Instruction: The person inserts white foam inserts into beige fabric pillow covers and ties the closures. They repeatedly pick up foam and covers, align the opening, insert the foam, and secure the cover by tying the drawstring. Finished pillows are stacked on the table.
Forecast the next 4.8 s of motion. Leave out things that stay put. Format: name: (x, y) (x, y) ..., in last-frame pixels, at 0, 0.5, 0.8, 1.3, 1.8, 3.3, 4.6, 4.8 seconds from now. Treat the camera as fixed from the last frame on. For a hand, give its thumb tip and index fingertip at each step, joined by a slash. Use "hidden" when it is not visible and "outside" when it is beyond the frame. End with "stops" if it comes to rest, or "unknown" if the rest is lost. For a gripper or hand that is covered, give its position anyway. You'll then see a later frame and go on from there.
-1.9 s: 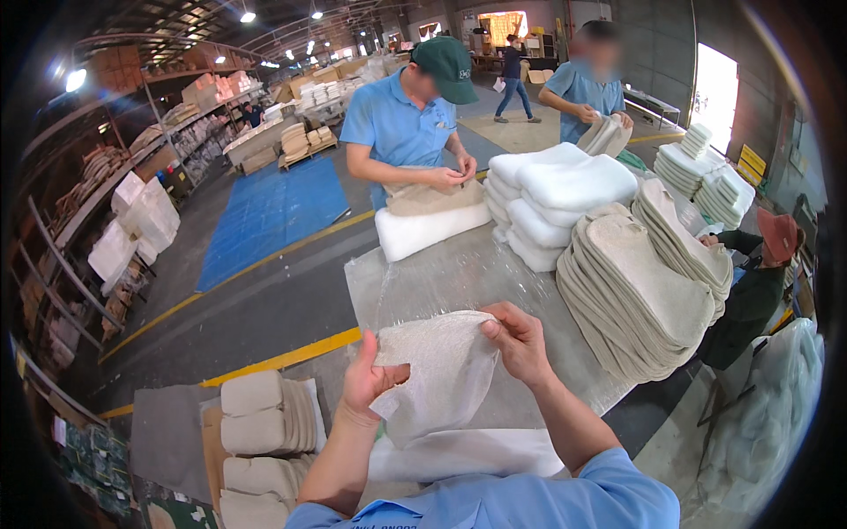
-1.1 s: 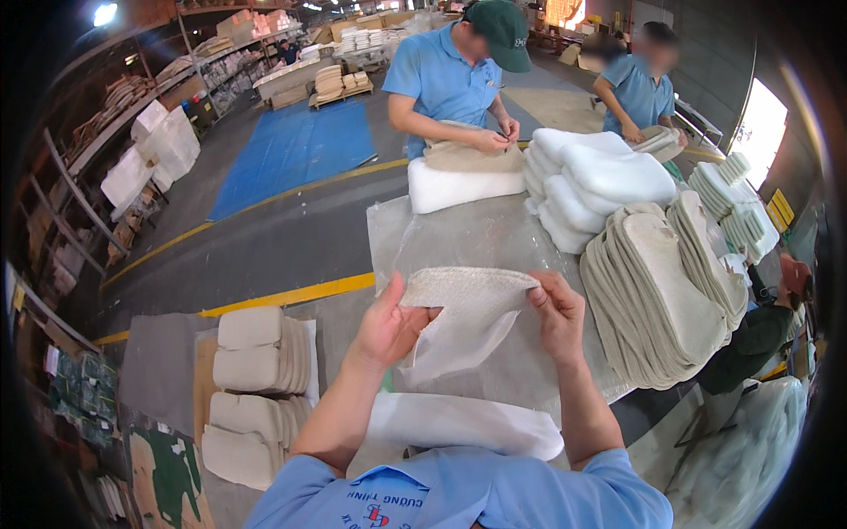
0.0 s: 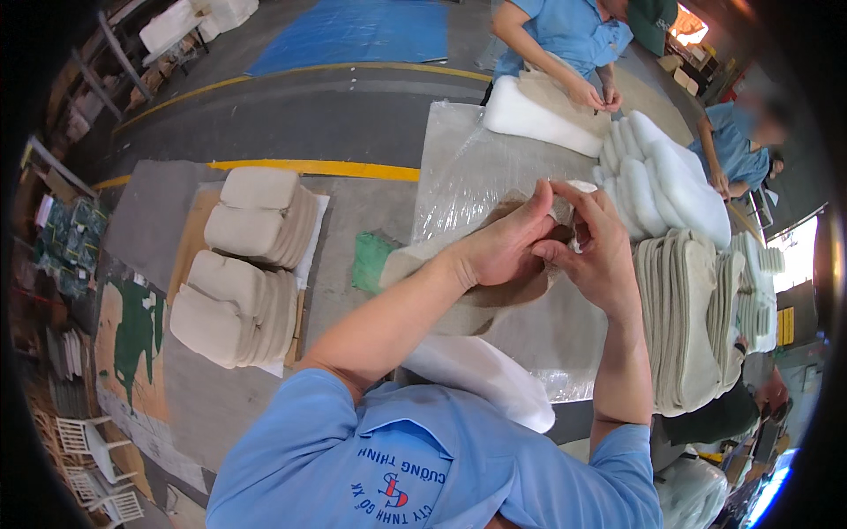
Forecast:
beige fabric pillow cover: (483, 284) (483, 247) (555, 252) (546, 266) (535, 282) (545, 318) (590, 317) (593, 362)
left hand: (534, 169)/(593, 236) (518, 280)/(532, 245) (457, 232)/(471, 222) unknown
right hand: (548, 241)/(559, 191) (579, 237)/(567, 218) (664, 311)/(666, 299) (633, 326)/(639, 312) (603, 291)/(600, 285) (604, 301)/(605, 299) (621, 352)/(622, 340) (640, 463)/(648, 459)

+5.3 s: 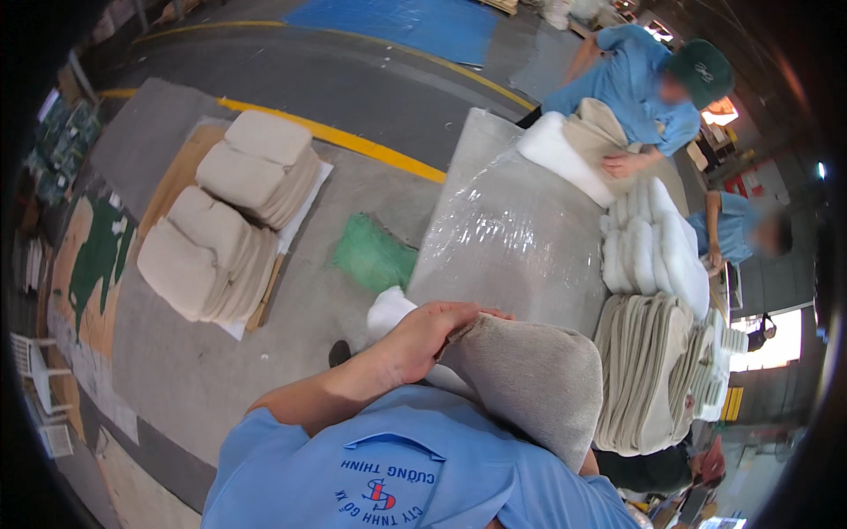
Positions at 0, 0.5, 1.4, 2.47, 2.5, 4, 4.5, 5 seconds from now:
beige fabric pillow cover: (529, 381) (577, 440) (471, 358) (453, 334) (453, 337) (426, 400) (422, 372) (445, 365)
left hand: (477, 304)/(500, 321) (514, 421)/(546, 407) (387, 347)/(401, 343) (392, 322)/(394, 322) (393, 324)/(393, 322) (368, 321)/(379, 293) (358, 302)/(377, 279) (369, 293)/(388, 279)
right hand: (502, 320)/(484, 322) (587, 421)/(589, 421) (408, 346)/(405, 343) (380, 314)/(380, 295) (380, 314)/(380, 294) (467, 474)/(495, 465) (489, 477)/(501, 469) (488, 471)/(504, 459)

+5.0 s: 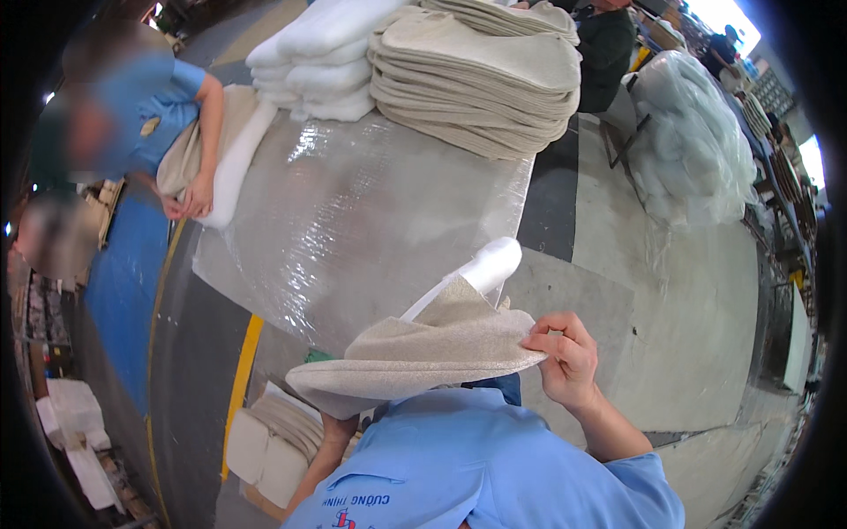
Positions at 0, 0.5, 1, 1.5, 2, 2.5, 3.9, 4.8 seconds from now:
beige fabric pillow cover: (423, 354) (398, 407) (413, 414) (426, 405) (427, 414) (414, 413) (407, 399) (410, 395)
left hand: (362, 397)/(349, 378) (336, 405)/(338, 385) (423, 355)/(417, 345) (424, 310)/(422, 318) (459, 398)/(443, 389) (464, 391)/(469, 372) (471, 387)/(457, 367) (455, 378)/(451, 364)
right hand: (542, 349)/(525, 344) (505, 412)/(494, 414) (495, 430)/(488, 430) (493, 440)/(485, 440) (522, 381)/(513, 345) (467, 397)/(460, 386) (471, 380)/(475, 371) (468, 383)/(466, 379)

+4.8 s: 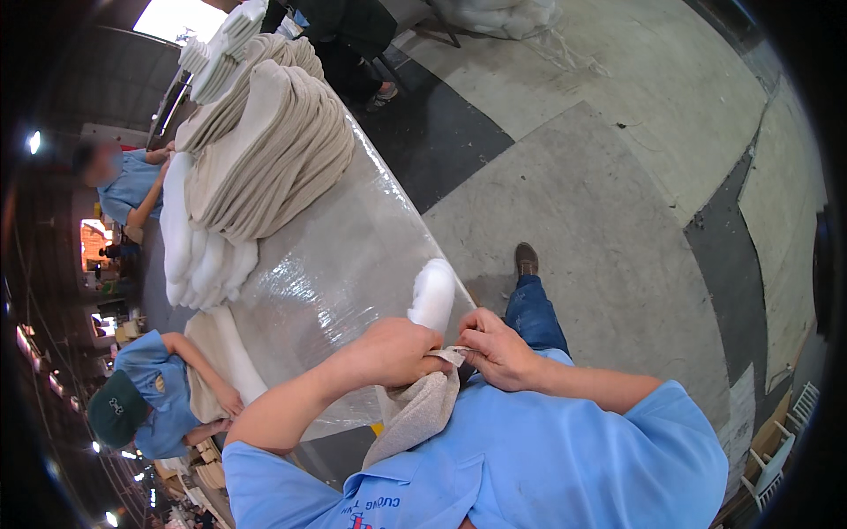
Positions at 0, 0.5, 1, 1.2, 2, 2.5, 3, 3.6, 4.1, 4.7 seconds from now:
beige fabric pillow cover: (417, 407) (393, 369) (405, 350) (407, 343) (441, 346) (453, 349) (465, 363) (455, 363) (451, 350) (452, 359)
white foam insert: (431, 294) (432, 279) (438, 270) (439, 270) (478, 278) (472, 290) (466, 302) (471, 290) (476, 271) (436, 330)
left hand: (437, 366)/(428, 357) (430, 309)/(456, 274) (437, 283)/(442, 277) (439, 276)/(444, 279) (478, 275)/(484, 283) (480, 269)/(486, 275) (434, 346)/(426, 348) (409, 354)/(406, 358) (405, 311)/(404, 319) (407, 392)/(407, 398)
right hand: (461, 355)/(461, 351) (447, 319)/(451, 318) (451, 288)/(445, 291) (451, 285)/(444, 289) (483, 293)/(480, 299) (483, 298)/(477, 301) (500, 307)/(490, 296) (502, 307)/(493, 288) (502, 302)/(491, 283) (492, 290)/(482, 275)

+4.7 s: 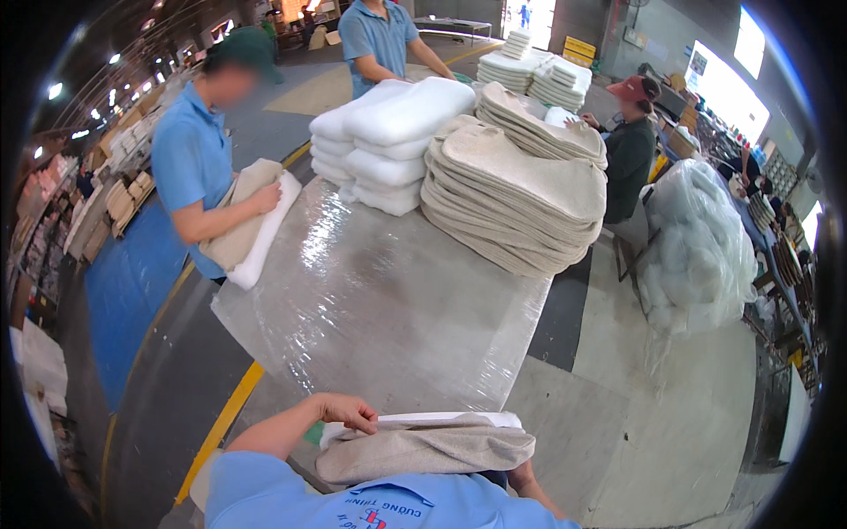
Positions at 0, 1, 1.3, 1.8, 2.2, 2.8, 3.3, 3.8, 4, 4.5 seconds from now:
beige fabric pillow cover: (426, 451) (444, 442) (459, 437) (424, 440) (422, 439) (422, 434) (426, 427) (429, 428) (431, 423) (451, 429)
white foam insert: (430, 419) (394, 447) (384, 454) (375, 462) (382, 465) (391, 464) hidden hidden hidden (397, 448)
left hand: (377, 433)/(366, 434) (340, 452)/(368, 445) (349, 475)/(357, 461) (433, 461)/(430, 444) (416, 456)/(424, 450) (405, 462)/(413, 451) (417, 455)/(393, 447) (415, 449)/(407, 450) (415, 446)/(406, 444) (426, 456)/(408, 445)
right hand: (496, 445)/(498, 430) (538, 397)/(525, 400) (523, 383)/(522, 384) (355, 450)/(357, 453) (374, 466)/(379, 463) (390, 460)/(392, 458) (401, 460)/(398, 457) (398, 458)/(397, 455) (396, 455)/(396, 452) (355, 465)/(359, 461)

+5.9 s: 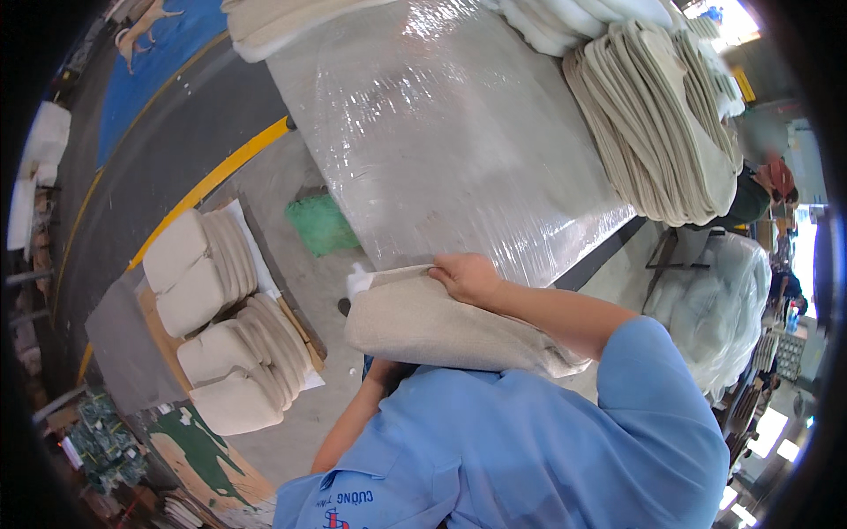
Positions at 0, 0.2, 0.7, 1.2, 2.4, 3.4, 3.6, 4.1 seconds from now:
beige fabric pillow cover: (450, 324) (439, 314) (441, 317) (411, 305) (455, 297) (430, 311) (436, 308) (441, 305)
white foam insert: (361, 280) (356, 276) (350, 273) (322, 235) (516, 321) (465, 354) stops
left hand: (412, 327)/(409, 309) (410, 325)/(405, 306) (396, 328)/(390, 310) (333, 293)/(339, 281) (531, 327)/(526, 322) (469, 356)/(464, 347) (478, 357)/(475, 348) (476, 366)/(473, 352)
right hand: (431, 274)/(441, 272) (424, 265)/(435, 259) (464, 278)/(477, 274) (462, 274)/(460, 267) (476, 332)/(472, 326) (448, 347)/(450, 342) (452, 349)/(452, 344) (458, 349)/(456, 343)

